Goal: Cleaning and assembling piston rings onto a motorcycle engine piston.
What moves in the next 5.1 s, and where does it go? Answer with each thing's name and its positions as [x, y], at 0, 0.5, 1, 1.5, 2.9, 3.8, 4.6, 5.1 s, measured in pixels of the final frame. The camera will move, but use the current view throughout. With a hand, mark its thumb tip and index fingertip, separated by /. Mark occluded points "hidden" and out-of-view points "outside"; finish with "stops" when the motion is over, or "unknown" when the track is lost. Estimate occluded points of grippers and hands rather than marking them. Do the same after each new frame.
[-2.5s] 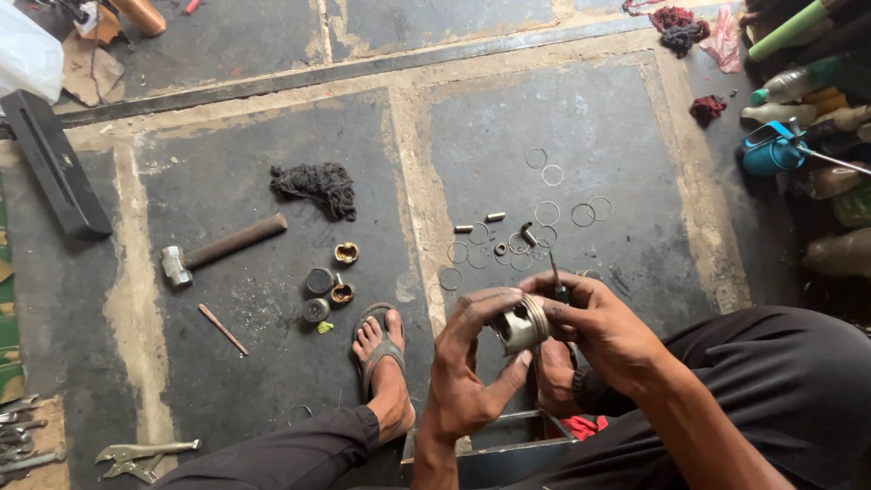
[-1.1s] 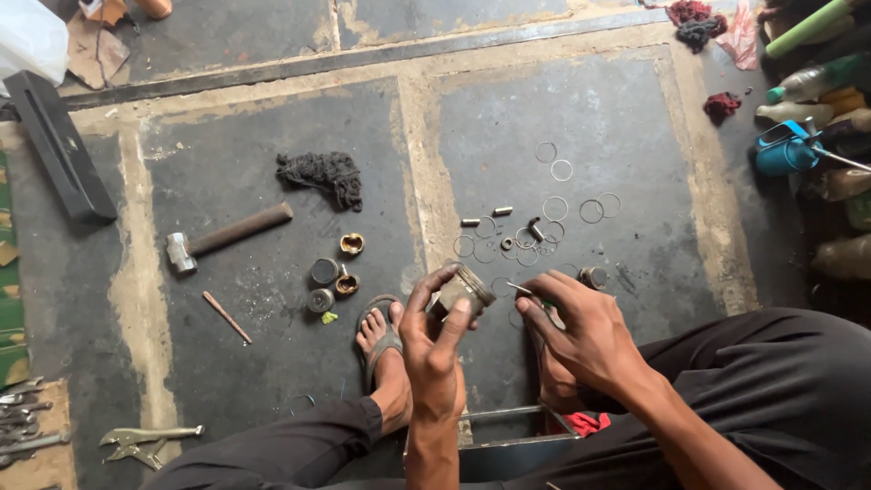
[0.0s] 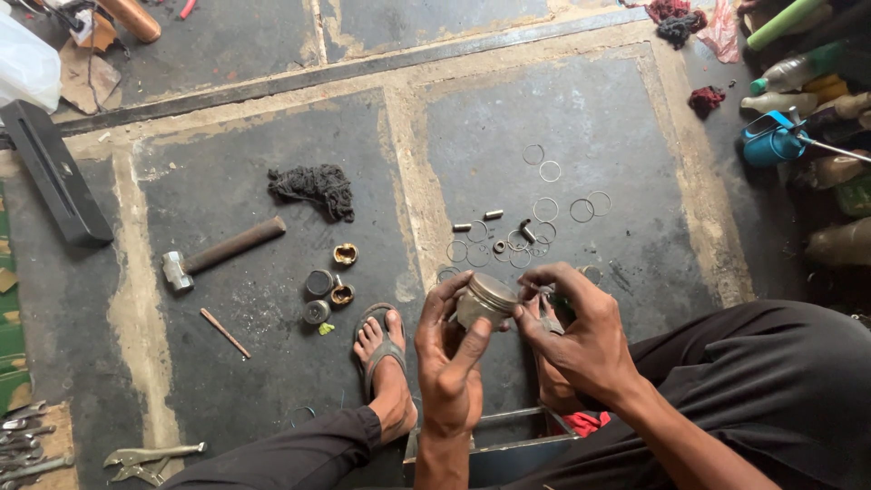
small green-handled screwdriver: [542, 291] [530, 310] [528, 308] [524, 305] [513, 307] [516, 306] [518, 302] [520, 299]
left hand: [488, 323]/[471, 277] [467, 315]/[450, 275] [470, 319]/[451, 280] [464, 320]/[446, 282] [478, 324]/[477, 278] [498, 338]/[487, 277] [506, 336]/[479, 277] [513, 342]/[486, 286]
right hand: [522, 311]/[524, 284] [517, 310]/[513, 296] [517, 309]/[510, 295] [518, 309]/[515, 294] [516, 309]/[527, 319] [525, 306]/[523, 307] [526, 303]/[530, 295] [527, 301]/[533, 292]

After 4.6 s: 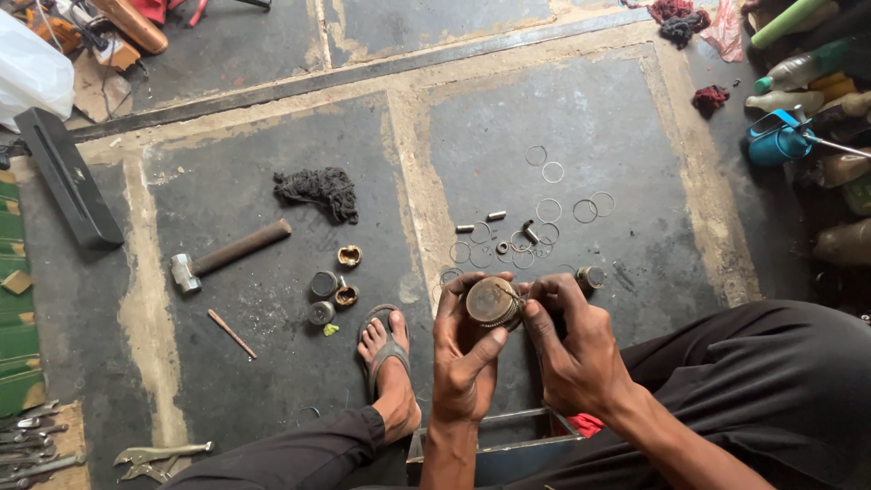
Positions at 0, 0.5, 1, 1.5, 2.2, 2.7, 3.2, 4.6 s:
silver grooved piston: [494, 304] [498, 311] [495, 318] [502, 334] [517, 381] [505, 341] [486, 341] [310, 310]
small green-handled screwdriver: [523, 301] [525, 298] [522, 299] [533, 313] [547, 317] [561, 286] [542, 312] [583, 331]
left hand: [510, 335]/[483, 276] [517, 341]/[490, 285] [496, 349]/[486, 283] [528, 359]/[496, 303] [532, 409]/[525, 339] [482, 304]/[490, 324] [457, 305]/[472, 322] [306, 314]/[305, 310]
right hand: [530, 302]/[534, 294] [531, 300]/[537, 291] [528, 303]/[534, 292] [537, 311]/[532, 310] [536, 331]/[536, 330] [546, 292]/[543, 281] [550, 334]/[539, 299] [600, 343]/[579, 314]

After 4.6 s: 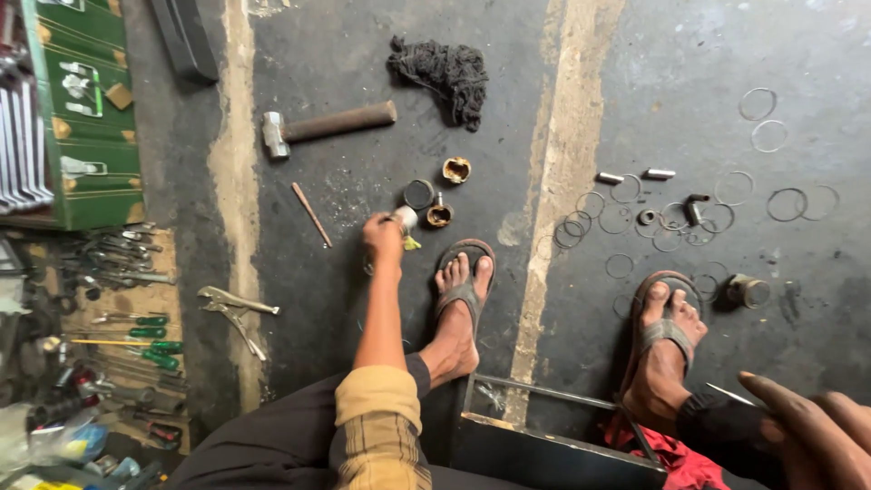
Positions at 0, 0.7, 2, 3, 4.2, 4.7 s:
silver grooved piston: [404, 218] hidden hidden [465, 254] stops
small green-handled screwdriver: [742, 400] [736, 406] hidden outside outside outside
oil-stained piston with protruding pin: [438, 215] [438, 215] [438, 215] [760, 373] [566, 246] [549, 221]
left hand: [399, 217]/[398, 212] [416, 220]/[406, 174] [415, 217]/[403, 183] [732, 384]/[753, 368] [519, 264]/[518, 244] [518, 271]/[510, 239]

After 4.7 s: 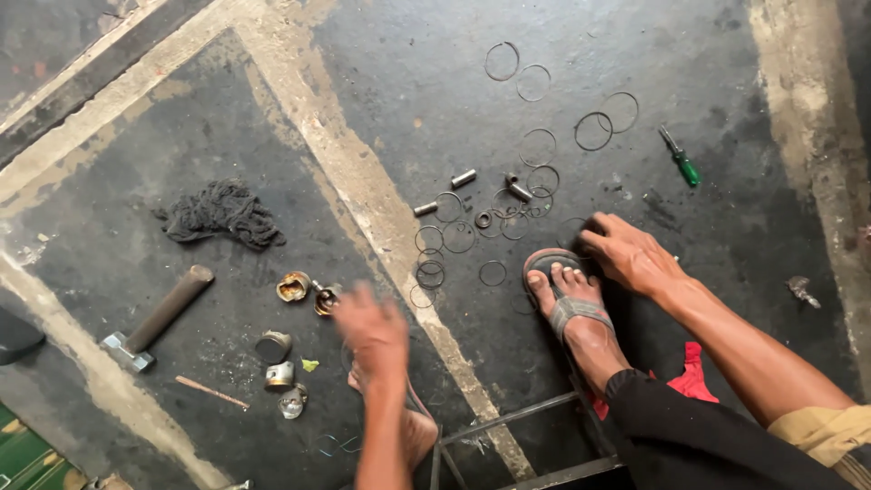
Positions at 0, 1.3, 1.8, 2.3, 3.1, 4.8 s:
bunch of thin piston rings: [487, 222] [487, 232] [488, 209] [477, 202] [481, 193] hidden
steel piston pin: [425, 208] [425, 208] [428, 215] [431, 221] [448, 205] hidden
steel piston pin: [463, 178] [463, 178] [444, 190] [435, 191] stops
steel piston pin: [520, 192] [520, 192] [486, 195] [469, 194] [469, 194] hidden
dark steel piston pin: [512, 178] [512, 178] [513, 162] [539, 146] stops
small metal bushing: [483, 220] [483, 220] [465, 193] [449, 193] [449, 193] hidden
left hand: [390, 301]/[364, 279] [502, 293]/[462, 251] [460, 233]/[439, 209] [427, 238]/[421, 223] [471, 245]/[426, 212] [434, 210]/[413, 193]
right hand: [597, 259]/[580, 237] [536, 245]/[543, 182] [520, 258]/[522, 238] [503, 311]/[501, 286] [508, 168]/[504, 133] unknown

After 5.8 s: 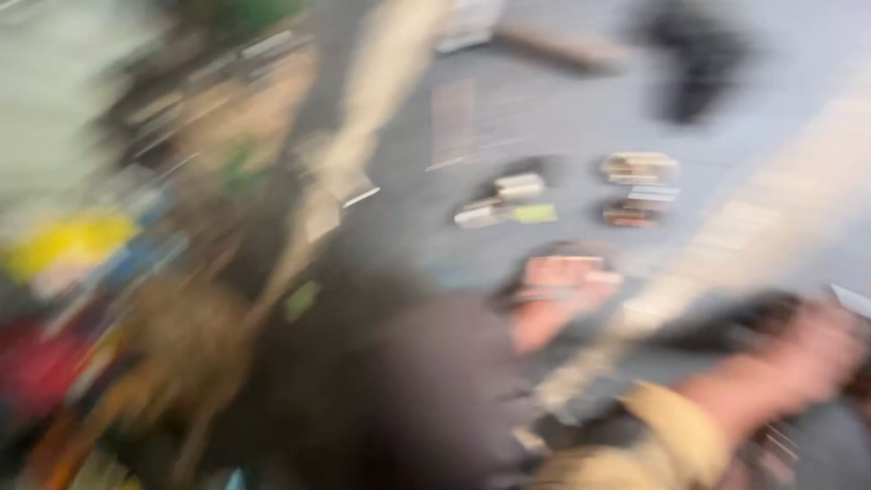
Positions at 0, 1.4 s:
left hand: [775, 335]/[770, 315] [758, 449]/[773, 417]
right hand: [817, 381]/[842, 352] [775, 457]/[801, 448]

